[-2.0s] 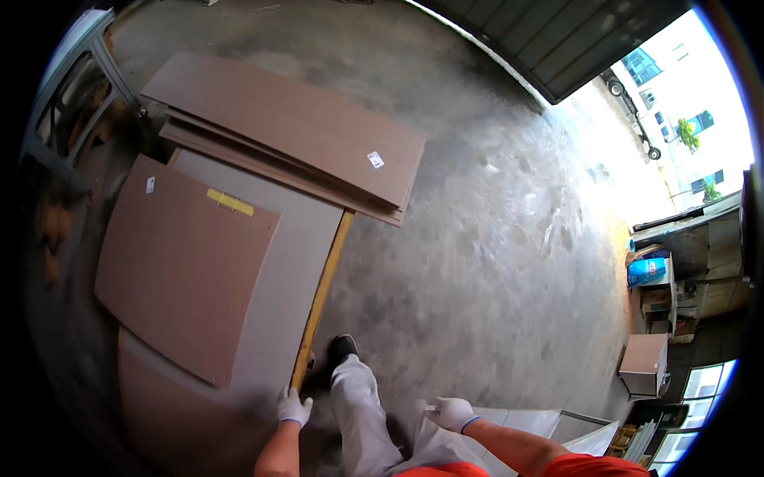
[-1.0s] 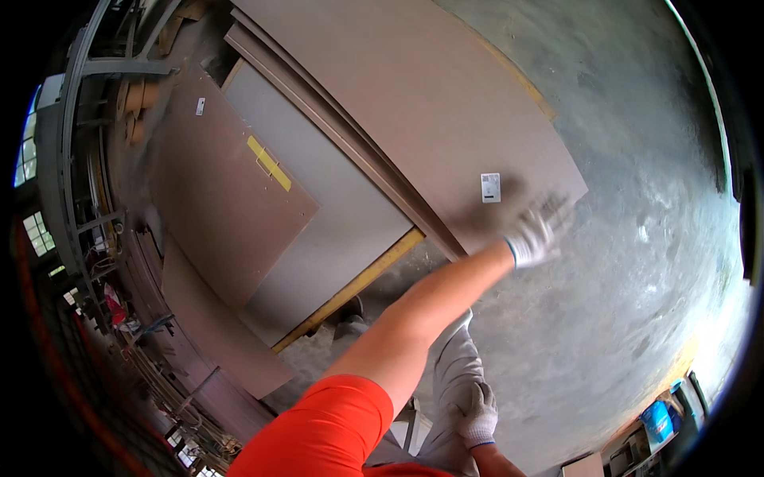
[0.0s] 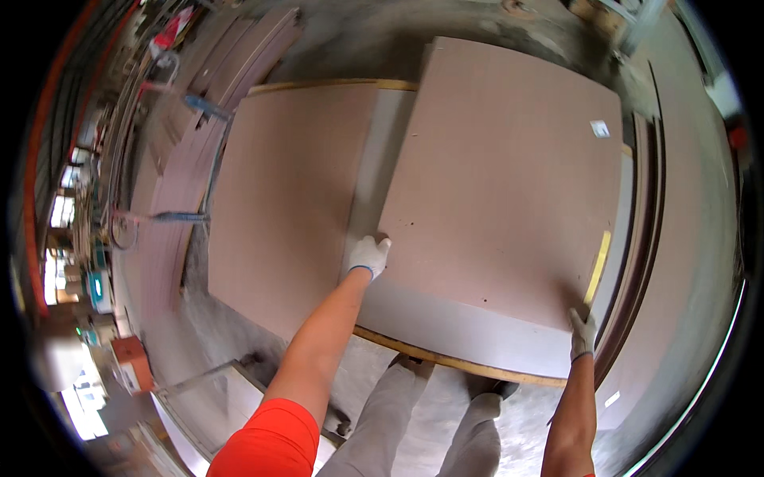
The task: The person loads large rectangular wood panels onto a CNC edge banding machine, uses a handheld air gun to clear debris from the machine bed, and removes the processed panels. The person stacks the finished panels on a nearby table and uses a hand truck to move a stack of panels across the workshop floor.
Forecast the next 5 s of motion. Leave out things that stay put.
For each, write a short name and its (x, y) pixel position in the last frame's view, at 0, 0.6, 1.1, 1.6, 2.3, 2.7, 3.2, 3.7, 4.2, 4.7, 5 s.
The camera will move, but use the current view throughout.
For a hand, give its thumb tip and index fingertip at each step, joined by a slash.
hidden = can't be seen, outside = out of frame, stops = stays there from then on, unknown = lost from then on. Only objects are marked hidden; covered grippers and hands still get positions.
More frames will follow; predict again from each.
brown wood panel with yellow tape: (501, 181) (350, 241) (252, 228) (282, 209) (272, 182) (290, 184) stops
large brown wood panel with white label: hidden (522, 160) (522, 160) (522, 160) (522, 160) (492, 177) (482, 174) (454, 223) (455, 216) (441, 221) (436, 225)
left hand: (387, 241)/(370, 244) (273, 327)/(277, 328) (208, 286)/(207, 287) (273, 303)/(283, 309) (331, 277)/(320, 261) (391, 222)/(378, 223) (370, 214)/(358, 210) (346, 293)/(339, 283) (355, 277)/(350, 270) (356, 279)/(347, 274) (349, 301)/(339, 293)
right hand: (571, 311)/(577, 304) (474, 349)/(489, 341) (340, 327)/(363, 321) (338, 297)/(362, 293) (514, 308)/(542, 313) (556, 263)/(562, 263) (544, 259)/(547, 258) (515, 330)/(527, 323) (520, 317)/(529, 311) (535, 308)/(539, 308) (527, 329)/(533, 328)

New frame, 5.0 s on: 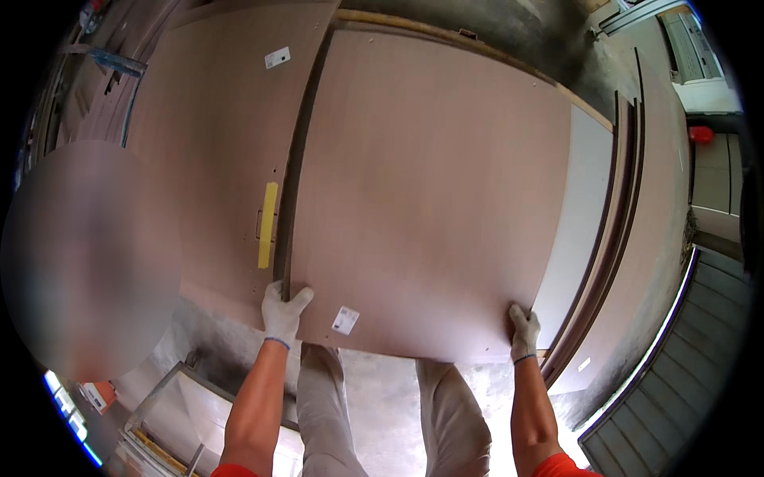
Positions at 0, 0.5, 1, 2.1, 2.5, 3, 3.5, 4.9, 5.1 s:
large brown wood panel with white label: (430, 197) (433, 205) (466, 250) hidden hidden hidden hidden hidden hidden
left hand: (306, 291)/(291, 280) (306, 307)/(298, 304) (404, 424)/(397, 413) unknown
right hand: (513, 306)/(516, 303) (492, 307)/(501, 302) (441, 443)/(449, 430) outside outside (688, 401)/(683, 397) (719, 308)/(712, 304) (700, 60)/(700, 66) unknown

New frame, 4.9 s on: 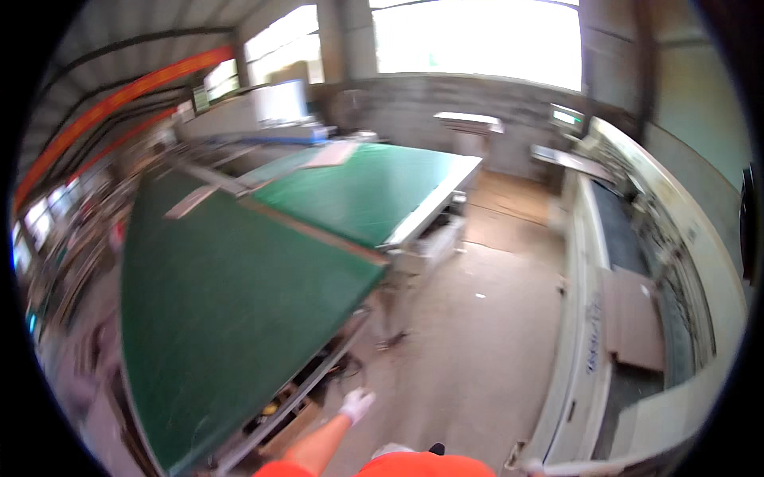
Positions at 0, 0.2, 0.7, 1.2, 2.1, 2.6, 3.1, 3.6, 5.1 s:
blue air gun with hose: hidden (594, 182) (594, 182) (594, 182) (592, 186) (569, 170) (572, 170) (563, 168) (561, 168)
pinkish-brown drilled panel with label: (587, 167) (587, 167) (587, 167) (587, 167) (587, 167) (573, 164) (550, 156) (540, 154) (563, 157)
left hand: (373, 398)/(369, 395) (383, 406)/(379, 407) (432, 283)/(431, 285) (486, 250)/(481, 254) (534, 177)/(534, 178) (557, 173)/(556, 176) (520, 157)/(521, 162) (521, 164)/(522, 167) (544, 170)/(545, 173)
right hand: (512, 455)/(520, 458) (496, 374)/(504, 374) (538, 353)/(541, 364) (551, 254)/(555, 262) (594, 183)/(601, 194) (566, 172)/(568, 176) (570, 173)/(570, 175) (562, 169)/(562, 171) (560, 169)/(560, 172)

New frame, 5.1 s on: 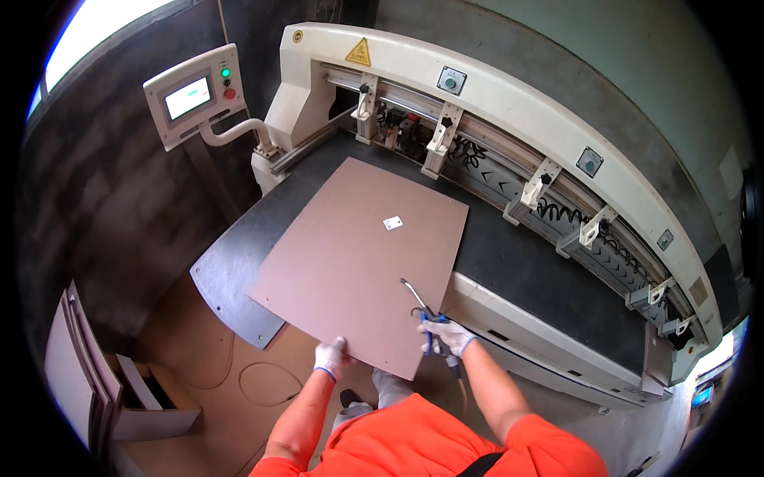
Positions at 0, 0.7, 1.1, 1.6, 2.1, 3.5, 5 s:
blue air gun with hose: (434, 324) (399, 251) (458, 142) (410, 181) outside hidden hidden
pinkish-brown drilled panel with label: (364, 262) (354, 206) (355, 203) (336, 231) stops
left hand: (342, 338)/(344, 338) (349, 297)/(349, 301) (346, 296)/(348, 300) (320, 368)/(324, 367) outside unknown
right hand: (424, 323)/(424, 326) (389, 265)/(388, 274) (450, 157)/(459, 165) (411, 189)/(421, 192) (302, 453)/(294, 443) outside outside

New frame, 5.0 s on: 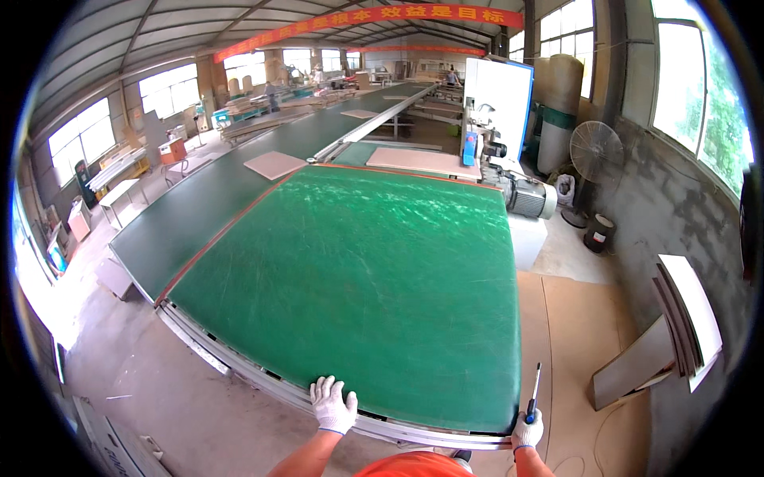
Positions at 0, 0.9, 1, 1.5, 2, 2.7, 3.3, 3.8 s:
blue air gun with hose: (531, 411) (526, 412) (520, 412) outside hidden hidden hidden hidden
left hand: (353, 396)/(342, 384) (344, 397)/(335, 386) (345, 397)/(335, 386) (538, 432)/(542, 418) outside unknown
right hand: (523, 415)/(528, 413) (519, 414)/(525, 407) (516, 413)/(521, 409) outside unknown

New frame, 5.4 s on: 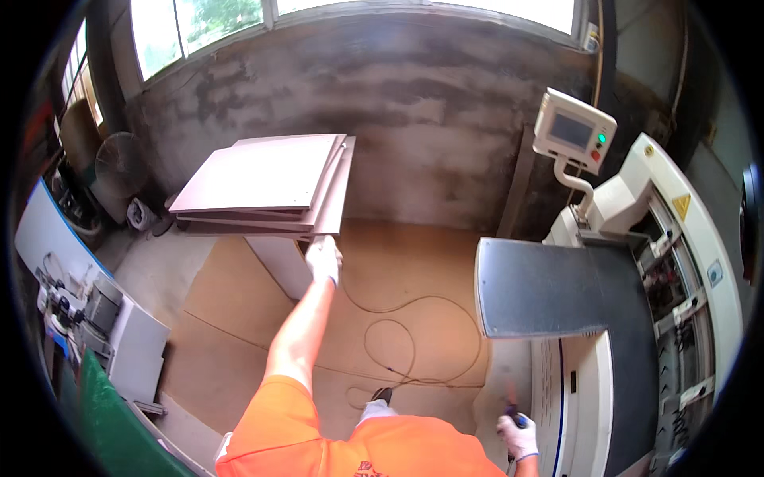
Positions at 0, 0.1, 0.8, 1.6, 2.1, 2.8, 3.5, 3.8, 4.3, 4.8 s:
blue air gun with hose: (516, 417) (490, 399) (388, 275) (600, 376) (582, 374) (649, 336) (698, 309) (642, 337) outside hidden
pinkish-brown drilled panel with label: (257, 175) (248, 174) (302, 232) (521, 318) (571, 326) (593, 313) (601, 312) (599, 312) (597, 316) (599, 320)
left hand: (327, 238)/(329, 250) (302, 211)/(305, 221) (364, 310)/(369, 306) (403, 326)/(406, 320) (501, 360)/(500, 362) (539, 359)/(533, 360) (539, 358)/(535, 364) (536, 357)/(531, 366) (536, 342)/(536, 352) (524, 393)/(521, 396)
right hand: (503, 420)/(503, 420) (479, 403)/(482, 405) (390, 270)/(379, 279) (599, 368)/(596, 370) (579, 372)/(575, 380) (646, 336)/(642, 346) (695, 310)/(693, 322) (641, 343)/(639, 352) outside outside

